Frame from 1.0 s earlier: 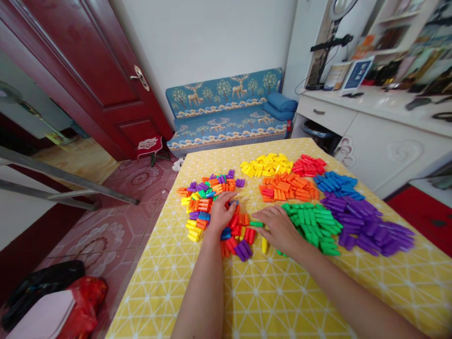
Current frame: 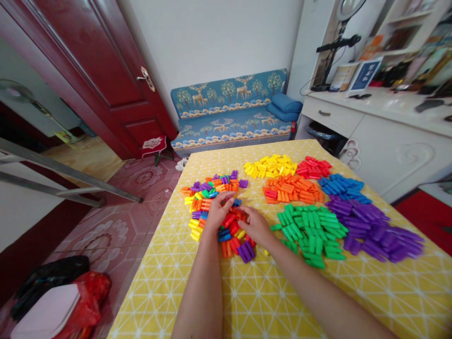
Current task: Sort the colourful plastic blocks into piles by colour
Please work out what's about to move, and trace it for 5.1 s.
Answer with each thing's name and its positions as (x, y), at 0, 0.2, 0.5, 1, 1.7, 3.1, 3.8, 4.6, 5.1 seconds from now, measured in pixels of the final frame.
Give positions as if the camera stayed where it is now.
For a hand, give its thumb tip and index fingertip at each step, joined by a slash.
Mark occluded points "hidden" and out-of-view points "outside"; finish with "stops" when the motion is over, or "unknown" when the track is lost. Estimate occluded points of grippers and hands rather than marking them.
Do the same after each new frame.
orange plastic block: (239, 214) (242, 209) (247, 206) (245, 205) (277, 179) hidden hidden hidden hidden
bunch of purple plastic blocks: (243, 184) (243, 184) (243, 184) (243, 184) (243, 184) (234, 184) (234, 209) (238, 213) (237, 215)
left hand: (234, 199)/(237, 194) (236, 204)/(238, 199) (243, 213)/(244, 206) (241, 210)/(241, 208) (235, 205)/(239, 203) (233, 203)/(237, 200) (231, 200)/(233, 196) (234, 202)/(235, 205) (231, 200)/(232, 209)
right hand: (241, 222)/(237, 208) (243, 210)/(243, 205) (253, 203)/(252, 201) (241, 212)/(245, 202) (278, 181)/(281, 173) (234, 189)/(230, 183) (231, 218)/(231, 199) (240, 215)/(237, 205) (234, 217)/(232, 211)

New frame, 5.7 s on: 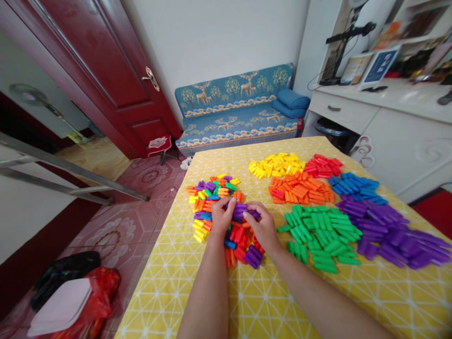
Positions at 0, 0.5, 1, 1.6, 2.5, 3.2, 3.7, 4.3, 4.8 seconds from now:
left hand: (235, 199)/(237, 206) (235, 199)/(235, 201) (236, 200)/(236, 202) (234, 198)/(237, 200) (229, 196)/(231, 199) (240, 202)/(241, 202) (241, 202)/(242, 202) (241, 202)/(242, 203) (240, 202)/(241, 208)
right hand: (247, 212)/(247, 210) (248, 210)/(249, 206) (243, 216)/(244, 199) (239, 217)/(243, 204) (248, 212)/(252, 201) (241, 216)/(244, 202) stops

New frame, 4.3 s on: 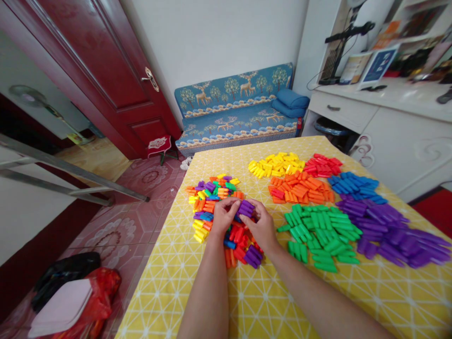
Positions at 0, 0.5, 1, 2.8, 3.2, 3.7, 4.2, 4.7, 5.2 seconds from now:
bunch of purple plastic blocks: (246, 209) (247, 209) (247, 207) (374, 212) hidden hidden hidden hidden hidden
yellow plastic block: hidden hidden hidden (313, 204) (312, 203) (292, 197) (264, 201) hidden hidden
right hand: (242, 215)/(246, 201) (244, 212)/(245, 203) (248, 209)/(244, 209) (379, 202)/(380, 199) (312, 202)/(317, 205) (300, 198)/(293, 194) (258, 204)/(255, 198) (248, 219)/(239, 208) (249, 218)/(242, 211)

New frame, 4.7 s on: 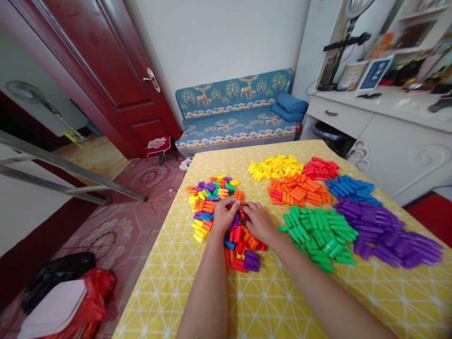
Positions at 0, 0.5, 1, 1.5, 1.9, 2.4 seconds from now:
small bunch of purple plastic blocks: (246, 216) (248, 218) (262, 211) (252, 197) (252, 202) (248, 207)
left hand: (240, 202)/(241, 205) (240, 202)/(241, 205) (242, 203)/(243, 205) (247, 209)/(245, 206) (248, 209)/(246, 206) (243, 203)/(241, 207)
right hand: (248, 220)/(239, 209) (248, 218)/(242, 211) (258, 201)/(256, 202) (252, 185)/(251, 186) (251, 193)/(249, 192) (243, 209)/(244, 196)

